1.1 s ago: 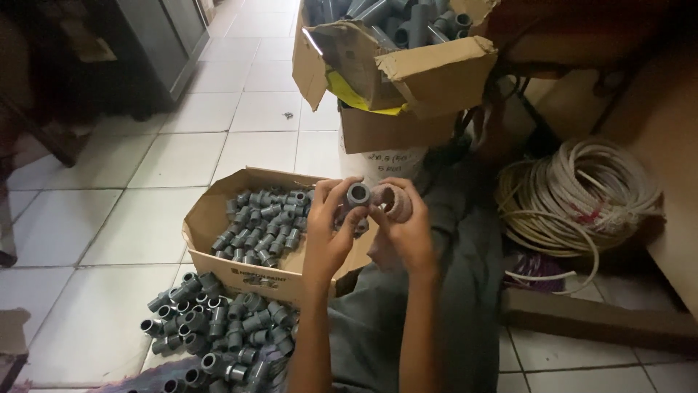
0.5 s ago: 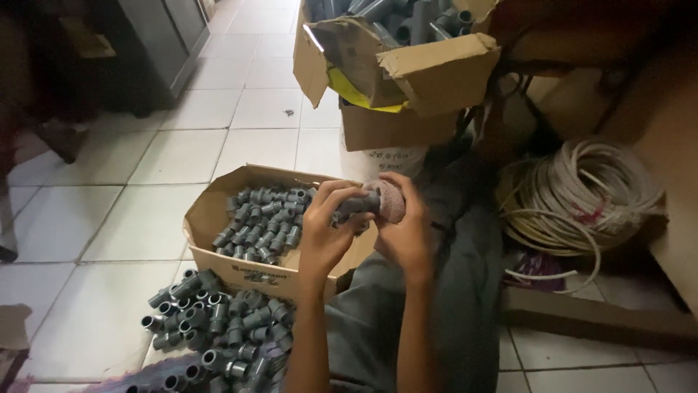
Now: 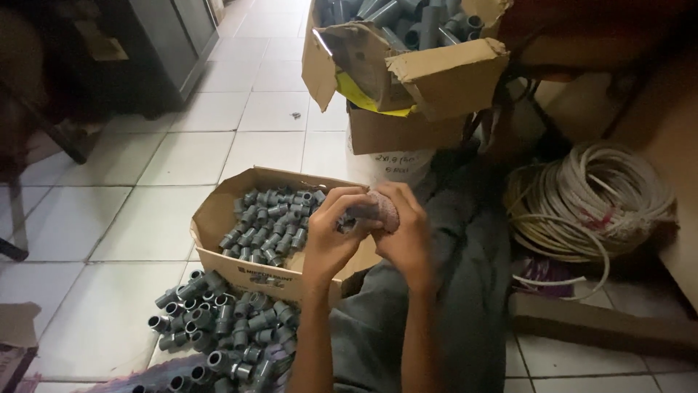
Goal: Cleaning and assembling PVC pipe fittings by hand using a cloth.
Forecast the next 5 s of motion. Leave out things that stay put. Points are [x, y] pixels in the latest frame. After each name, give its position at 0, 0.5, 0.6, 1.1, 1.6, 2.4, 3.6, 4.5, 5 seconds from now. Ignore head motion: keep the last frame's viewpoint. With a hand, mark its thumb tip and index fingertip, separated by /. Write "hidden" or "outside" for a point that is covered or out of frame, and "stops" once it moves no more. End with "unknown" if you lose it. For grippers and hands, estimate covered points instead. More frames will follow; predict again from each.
gray PVC pipe fitting: [361, 212] [371, 213] [373, 215] [375, 217] [381, 218] [390, 213] [382, 210] [385, 209] [398, 211]
pinkish cleaning cloth: [384, 211] [393, 215] [396, 214] [396, 219] [405, 217] [412, 218] [400, 214] [403, 209] [418, 213]
left hand: [382, 217]/[376, 201] [388, 222]/[381, 206] [392, 222]/[384, 206] [394, 227]/[385, 209] [395, 222]/[394, 212] [391, 219]/[388, 195] [387, 202]/[378, 225] [375, 210]/[379, 209] [403, 222]/[399, 207]
right hand: [372, 223]/[370, 191] [376, 224]/[382, 210] [381, 221]/[391, 214] [373, 236]/[368, 196] [371, 221]/[394, 222] [401, 208]/[410, 225] [391, 199]/[393, 212] [400, 214]/[403, 218] [388, 208]/[412, 219]

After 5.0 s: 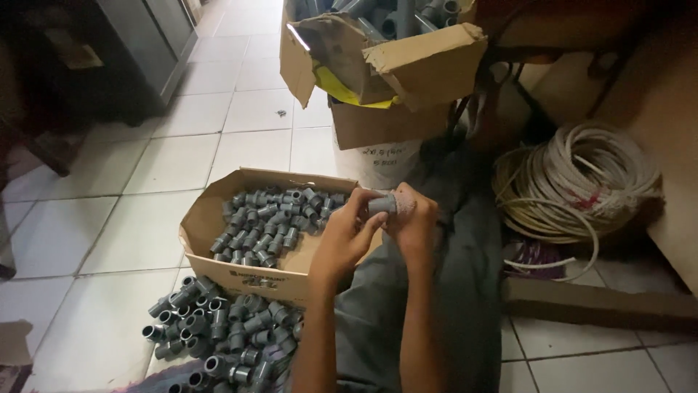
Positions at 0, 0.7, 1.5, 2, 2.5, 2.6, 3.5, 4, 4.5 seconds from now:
gray PVC pipe fitting: [382, 204] [381, 205] [374, 209] [369, 208] [340, 213] [316, 222] [165, 359] hidden hidden
pinkish cleaning cloth: [404, 204] [402, 205] [397, 206] [392, 206] [431, 205] [429, 208] [386, 222] stops
left hand: [387, 216]/[382, 200] [377, 214]/[373, 200] [362, 204]/[368, 208] [369, 211]/[362, 210] [325, 206]/[314, 226] [301, 209]/[295, 222] [178, 355]/[163, 356] [294, 234]/[291, 226] [302, 269]/[309, 235]
right hand: [373, 201]/[398, 211] [392, 197]/[399, 209] [381, 201]/[395, 213] [379, 203]/[384, 209] [421, 192]/[425, 208] [416, 191]/[421, 204] [375, 214]/[388, 208] [376, 213]/[402, 208] [391, 200]/[387, 194]

